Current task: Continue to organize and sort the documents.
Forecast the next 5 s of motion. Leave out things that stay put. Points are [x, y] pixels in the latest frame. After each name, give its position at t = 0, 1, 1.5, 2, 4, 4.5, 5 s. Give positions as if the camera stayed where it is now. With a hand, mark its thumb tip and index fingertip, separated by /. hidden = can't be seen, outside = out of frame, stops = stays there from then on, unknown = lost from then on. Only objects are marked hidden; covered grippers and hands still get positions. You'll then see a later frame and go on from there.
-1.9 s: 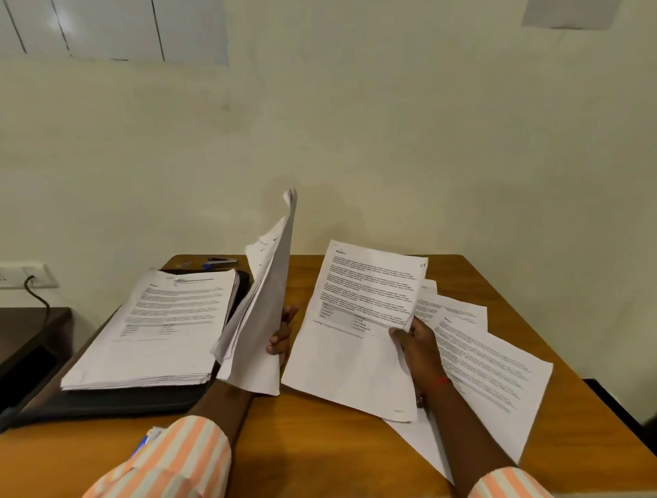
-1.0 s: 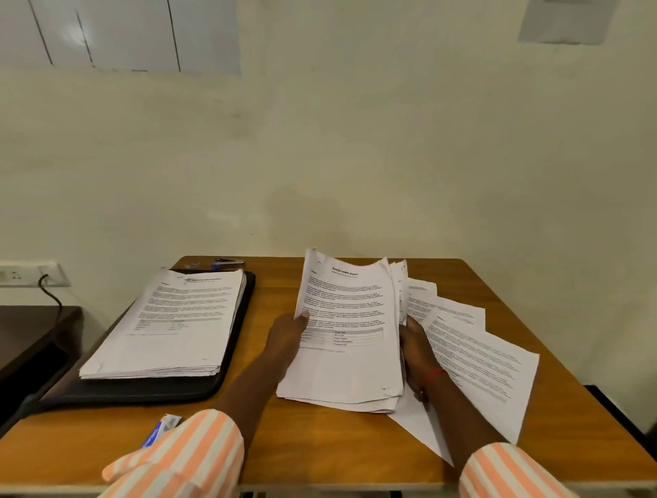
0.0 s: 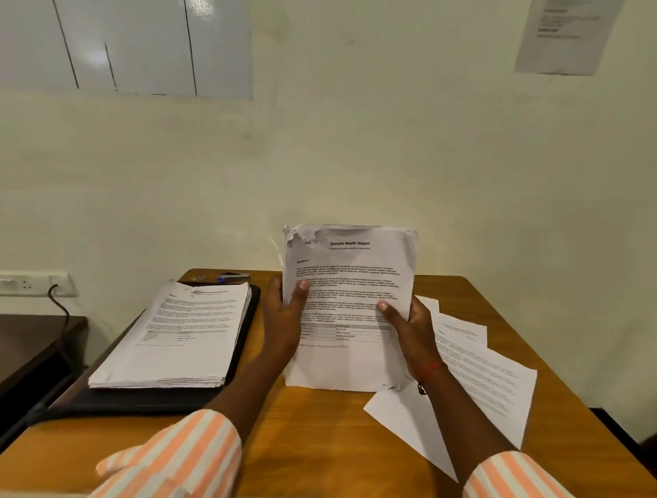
stack of printed report pages: [347, 308] [344, 306] [346, 306] [346, 306] hidden [308, 299] [309, 298]
printed paper sheet: [467, 393] [467, 393] [467, 393] [467, 393] [450, 388] [433, 384] [415, 388]
left hand: [306, 280]/[299, 275] [302, 279]/[291, 277] [291, 259]/[268, 231] [291, 256]/[266, 228] unknown
right hand: [381, 302]/[384, 292] [373, 320]/[381, 308] [373, 324]/[380, 311] [375, 319]/[385, 303] [372, 350]/[388, 345] [394, 336]/[401, 326] [413, 358]/[456, 352]

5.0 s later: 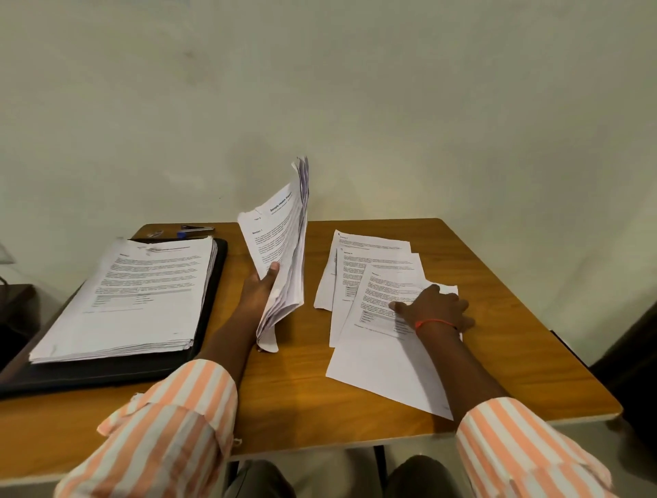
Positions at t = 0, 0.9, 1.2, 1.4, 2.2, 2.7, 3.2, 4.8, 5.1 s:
stack of printed report pages: [281, 249] [281, 255] [329, 291] [328, 289] [344, 235] [342, 251] [342, 252] [247, 243] [260, 250]
printed paper sheet: [395, 334] [361, 309] [395, 330] [397, 318] hidden hidden hidden hidden hidden
printed paper sheet: [359, 275] [359, 275] [359, 275] [359, 275] [359, 275] [359, 275] [359, 275] [366, 294] [375, 301]
left hand: [279, 265]/[277, 273] [274, 285]/[277, 286] [291, 274]/[287, 272] [289, 270]/[287, 265] [294, 230]/[278, 225] [267, 221]/[281, 228] [260, 220]/[275, 223] [244, 267]/[257, 271] unknown
right hand: [392, 304]/[435, 295] [400, 277]/[405, 266] [383, 276]/[384, 266] [387, 272]/[391, 264] [384, 234]/[386, 220] [388, 239]/[390, 228] [389, 239]/[392, 228] [387, 290]/[416, 287] [390, 297]/[419, 298]

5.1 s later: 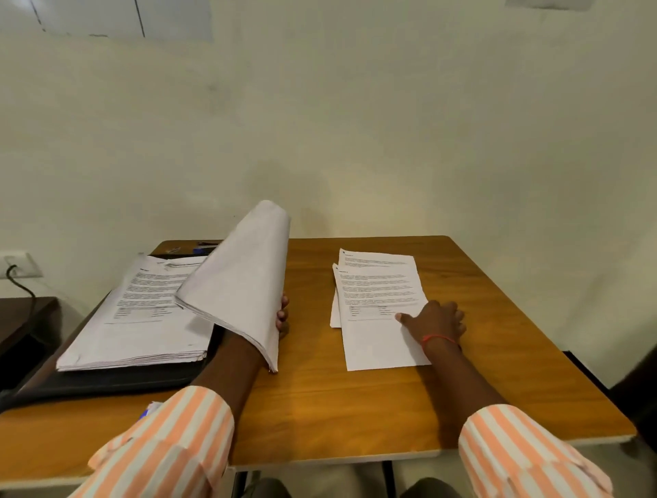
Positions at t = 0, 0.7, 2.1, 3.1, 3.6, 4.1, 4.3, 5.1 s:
stack of printed report pages: [272, 265] [300, 280] [347, 249] [341, 280] [311, 270] [286, 262] [332, 276] [355, 248]
printed paper sheet: [382, 316] [380, 297] [274, 170] hidden hidden hidden hidden hidden
printed paper sheet: [377, 261] [377, 261] [377, 261] [377, 261] [375, 290] [366, 275] [389, 271] hidden
right hand: [396, 312]/[426, 314] [416, 303]/[423, 303] [385, 264]/[392, 247] [366, 298]/[367, 290] [388, 308]/[420, 308] [398, 298]/[403, 288] [390, 303]/[393, 291] [386, 271]/[390, 252]

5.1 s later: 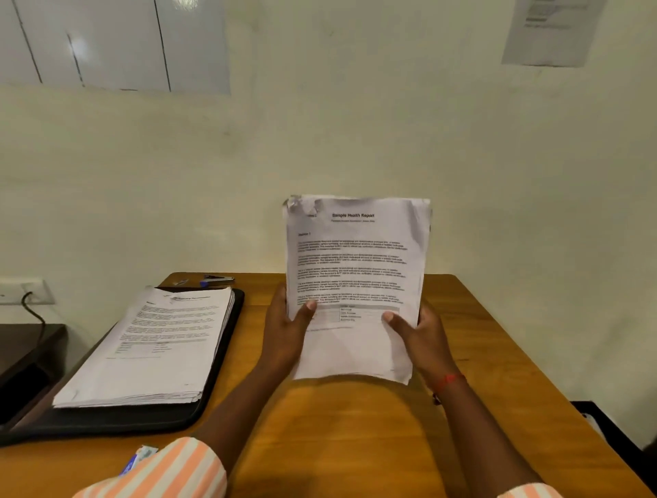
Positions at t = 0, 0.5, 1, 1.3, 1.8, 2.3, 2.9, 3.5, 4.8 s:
stack of printed report pages: [355, 290] [350, 317] [352, 313] [353, 302] [352, 306] [352, 306] [330, 321] [337, 313] [343, 306]
left hand: [314, 301]/[304, 281] [310, 283]/[299, 279] [318, 298]/[309, 285] [316, 294]/[306, 281] [323, 344]/[311, 324] [320, 342]/[312, 329] [275, 243]/[285, 247] [280, 235]/[291, 237] [301, 319]/[298, 314]
right hand: [385, 313]/[390, 294] [384, 308]/[390, 293] [379, 317]/[384, 299] [381, 308]/[387, 292] [368, 356]/[377, 330] [368, 359]/[374, 335] [361, 353]/[360, 337] [391, 238]/[386, 247] [377, 362]/[374, 336]

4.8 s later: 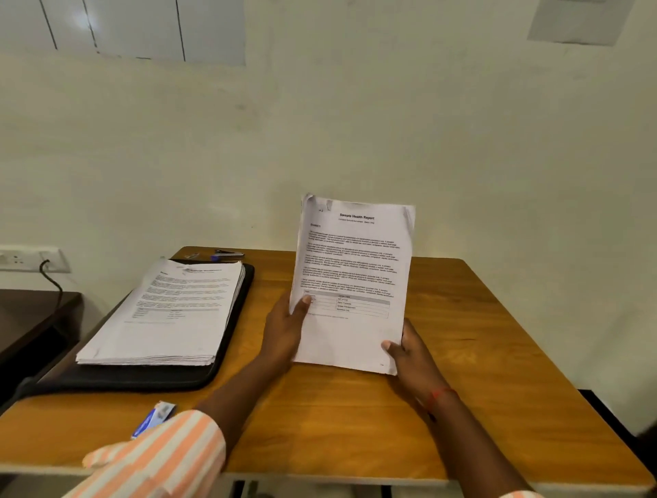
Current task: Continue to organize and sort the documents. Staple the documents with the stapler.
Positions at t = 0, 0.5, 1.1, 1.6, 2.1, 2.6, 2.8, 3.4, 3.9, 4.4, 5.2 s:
stack of printed report pages: [352, 284] [313, 321] [246, 340] [244, 354] [242, 352] [241, 347] [245, 347] stops
small blue stapler: [227, 255] [227, 255] [227, 255] [222, 255] [221, 243] [225, 263] [217, 264] [208, 274] [214, 276] stops
left hand: [310, 294]/[308, 290] [275, 255]/[274, 260] [217, 277]/[211, 281] [218, 291]/[213, 295] [214, 289]/[214, 294] [213, 286]/[208, 287] [214, 286]/[210, 286] [212, 289]/[209, 287] [213, 289]/[209, 290] stops
right hand: [384, 340]/[381, 315] [363, 312]/[355, 309] [293, 278]/[299, 278] [231, 258]/[234, 250] [226, 248]/[229, 245] [235, 262]/[227, 258] [228, 263]/[218, 254] [222, 266]/[206, 264] [228, 269]/[212, 269] [228, 269]/[215, 269] [233, 265]/[217, 268]

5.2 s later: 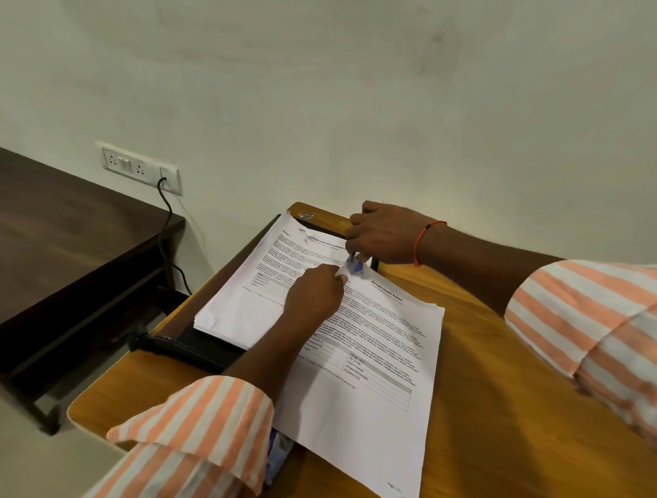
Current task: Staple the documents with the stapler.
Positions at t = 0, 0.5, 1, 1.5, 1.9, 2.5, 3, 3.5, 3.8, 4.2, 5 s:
small blue stapler: [357, 263] [356, 262] [364, 257] [365, 242] [359, 231] [357, 235] [364, 229] [367, 250] [367, 250] [364, 250] [378, 241]
right hand: [372, 249]/[353, 247] [371, 252]/[342, 241] [373, 251]/[351, 239] [373, 241]/[360, 228] [361, 235]/[361, 229] [344, 254]/[352, 253] [350, 237]/[363, 239] [357, 265]/[360, 246] [354, 267]/[355, 247] [355, 263]/[347, 242] [374, 251]/[377, 240]

